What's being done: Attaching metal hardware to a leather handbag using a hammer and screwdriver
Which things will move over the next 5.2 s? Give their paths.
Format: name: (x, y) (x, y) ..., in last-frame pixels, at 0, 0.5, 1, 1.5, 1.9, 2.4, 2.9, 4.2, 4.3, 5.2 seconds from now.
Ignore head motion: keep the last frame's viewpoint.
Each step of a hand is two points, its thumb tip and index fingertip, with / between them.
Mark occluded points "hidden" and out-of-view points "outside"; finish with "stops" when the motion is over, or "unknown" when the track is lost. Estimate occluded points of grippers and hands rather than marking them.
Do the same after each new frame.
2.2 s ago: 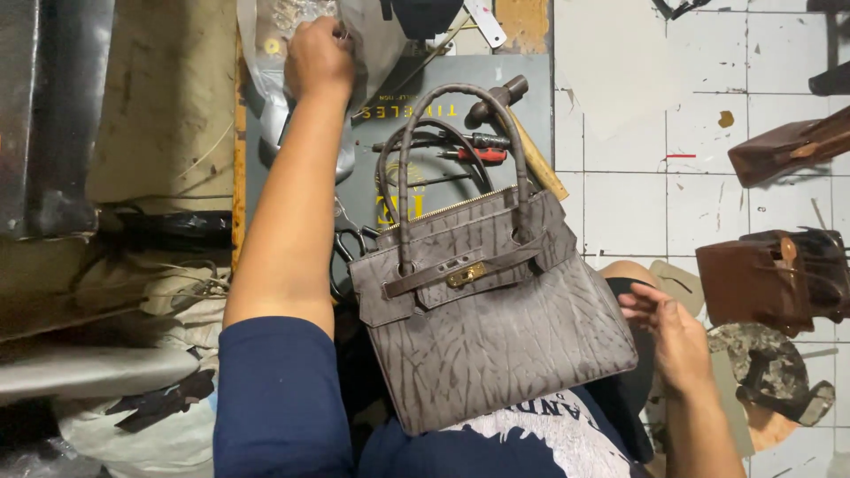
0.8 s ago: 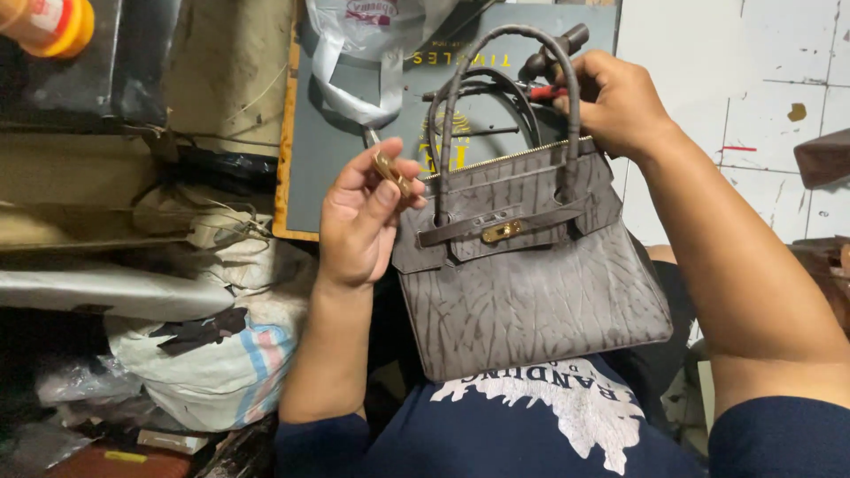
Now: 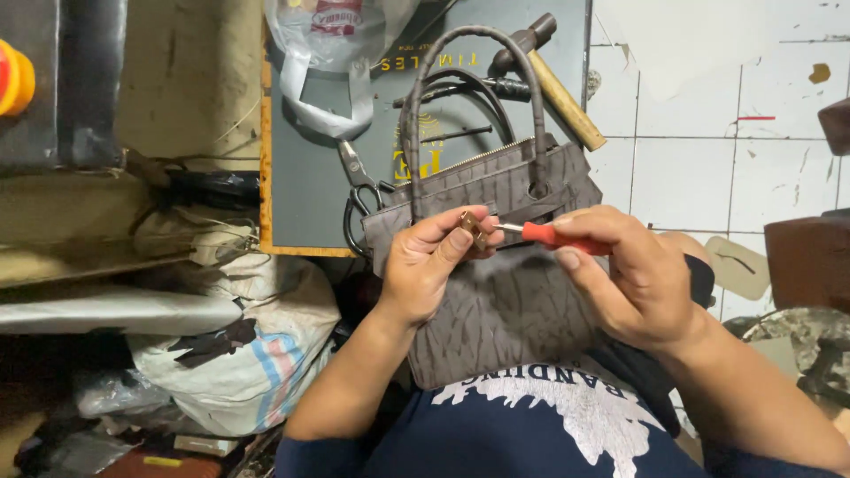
gold metal clasp plate: (473, 230) (482, 230) (480, 230) (489, 234) (489, 231) (489, 228) (481, 227) (476, 226) (471, 225) (477, 221)
red-handled screwdriver: (547, 235) (534, 234) (532, 233) (536, 237) (530, 233) (535, 229) (534, 227) (533, 217) (529, 218) hidden
left hand: (464, 234)/(480, 208) (477, 237)/(490, 213) (475, 237)/(487, 213) (496, 244)/(502, 223) (493, 238)/(500, 220) (485, 239)/(497, 220) (476, 234)/(489, 215) (466, 228)/(483, 209) (464, 226)/(482, 209) (474, 233)/(486, 215)
right hand: (570, 254)/(564, 223) (554, 248)/(551, 220) (548, 246)/(545, 222) (529, 245)/(537, 229) (527, 241)/(527, 237) (529, 233)/(529, 189) (514, 242)/(516, 187) (504, 229)/(501, 180) (504, 230)/(498, 189) (485, 223)/(476, 215)

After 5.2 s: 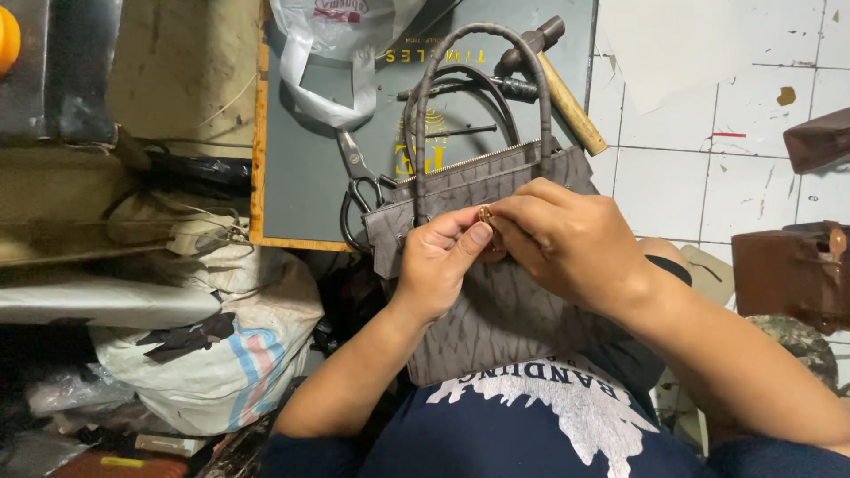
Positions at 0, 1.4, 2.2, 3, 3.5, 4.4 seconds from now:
gold metal clasp plate: (486, 216) (487, 221) (491, 239) (487, 223) (494, 231) (490, 233)
right hand: (500, 218)/(491, 210) (499, 225)/(507, 221) (495, 235)/(516, 234) (498, 228)/(500, 223) (503, 228)/(511, 229) (513, 212)/(511, 200)

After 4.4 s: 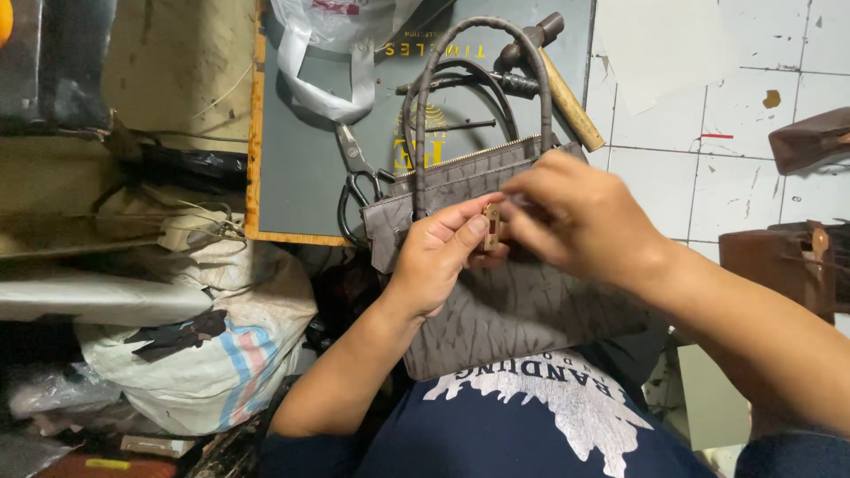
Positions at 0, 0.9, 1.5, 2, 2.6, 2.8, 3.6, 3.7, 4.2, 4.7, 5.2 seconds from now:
right hand: (515, 205)/(513, 194) (548, 201)/(560, 187) (545, 214)/(550, 180) (541, 211)/(544, 170) (533, 214)/(538, 177) (537, 207)/(538, 174) (532, 208)/(539, 193) (532, 208)/(539, 191) (504, 207)/(496, 188) (494, 210)/(518, 220) (522, 175)/(517, 167)

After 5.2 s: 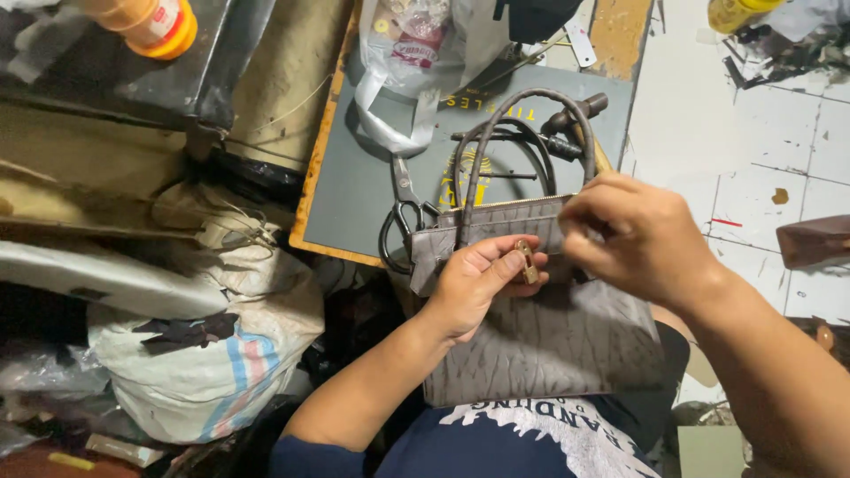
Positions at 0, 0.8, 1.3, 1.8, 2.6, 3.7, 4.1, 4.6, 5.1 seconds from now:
gold metal clasp plate: (526, 262) (517, 260) (523, 259) (526, 261) (523, 249) (526, 257) (526, 253) (530, 248) (553, 272)
red-handled screwdriver: hidden (641, 86) hidden hidden (645, 259) (594, 266) (594, 268) (631, 253) (608, 271)
left hand: (521, 256)/(536, 242) (513, 255)/(523, 244) (519, 255)/(529, 244) (522, 258)/(532, 244) (522, 252)/(527, 233) (529, 263)/(533, 244) (527, 260)/(532, 242) (530, 258)/(530, 237) (561, 280)/(561, 258)
right hand: (572, 226)/(568, 219) (624, 96)/(616, 95) (538, 102)/(545, 101) (547, 102)/(540, 101) (647, 282)/(653, 252) (597, 279)/(597, 265) (595, 286)/(589, 256) (620, 272)/(633, 246) (574, 275)/(564, 273)

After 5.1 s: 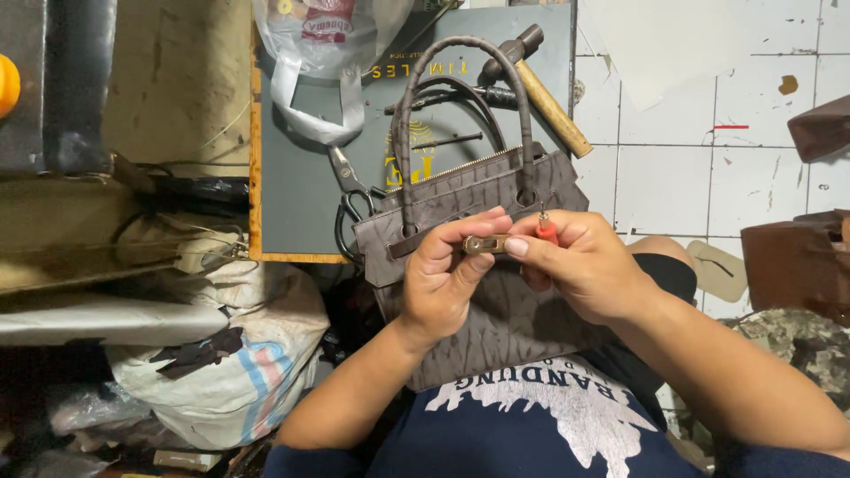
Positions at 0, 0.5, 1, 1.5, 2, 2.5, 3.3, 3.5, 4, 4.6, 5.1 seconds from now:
gold metal clasp plate: (486, 244) (498, 244) (502, 244) (504, 238) (504, 236) (504, 239) (468, 211) (469, 211) (473, 215) (480, 213) (481, 218)
red-handled screwdriver: (546, 231) (554, 228) (555, 227) (555, 220) (554, 219) (551, 225) (530, 216) (528, 222) (520, 226) (527, 235) (534, 233)
left hand: (491, 253)/(490, 228) (499, 261)/(487, 225) (502, 264)/(493, 232) (497, 256)/(492, 226) (497, 253)/(490, 224) (498, 252)/(493, 226) (472, 218)/(466, 203) (477, 219)/(469, 205) (479, 220)/(470, 209) (487, 221)/(482, 206) (489, 222)/(488, 214)
right hand: (511, 242)/(502, 242) (521, 241)/(518, 242) (523, 237)/(521, 237) (528, 230)/(524, 230) (525, 230)/(521, 226) (525, 235)/(523, 233) (533, 230)/(524, 201) (523, 235)/(519, 215) (526, 236)/(519, 223) (520, 240)/(513, 227) (521, 235)/(518, 220)

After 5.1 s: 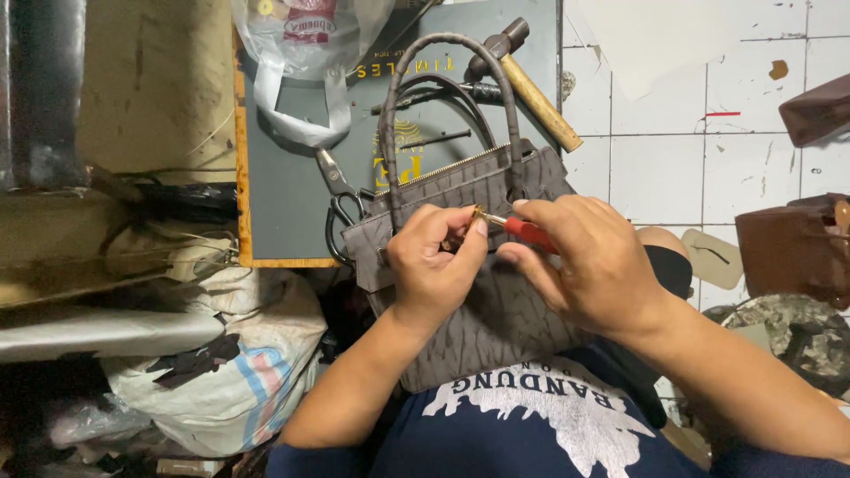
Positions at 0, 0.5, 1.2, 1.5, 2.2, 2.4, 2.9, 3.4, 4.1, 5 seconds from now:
gold metal clasp plate: (473, 216) (471, 212) (469, 206) (467, 205) (464, 198) (463, 198) (461, 197) (462, 195) (467, 201) (465, 204)
red-handled screwdriver: (526, 231) (517, 221) (511, 217) (508, 219) (499, 206) (499, 206) (502, 202) hidden hidden (521, 183)
left hand: (481, 221)/(479, 213) (474, 214)/(472, 210) (471, 209)/(468, 205) (468, 207)/(466, 201) (465, 200)/(465, 200) (465, 200)/(464, 199) (463, 200)/(463, 199) (468, 201)/(462, 192) (471, 208)/(466, 194) (468, 209)/(467, 187)
right hand: (513, 234)/(509, 218) (508, 222)/(506, 193) (501, 220)/(496, 188) (498, 218)/(489, 184) (487, 217)/(487, 178) (496, 215)/(483, 175) (496, 213)/(497, 181) (482, 199)/(476, 193) (483, 199)/(480, 198) (485, 196)/(486, 199)

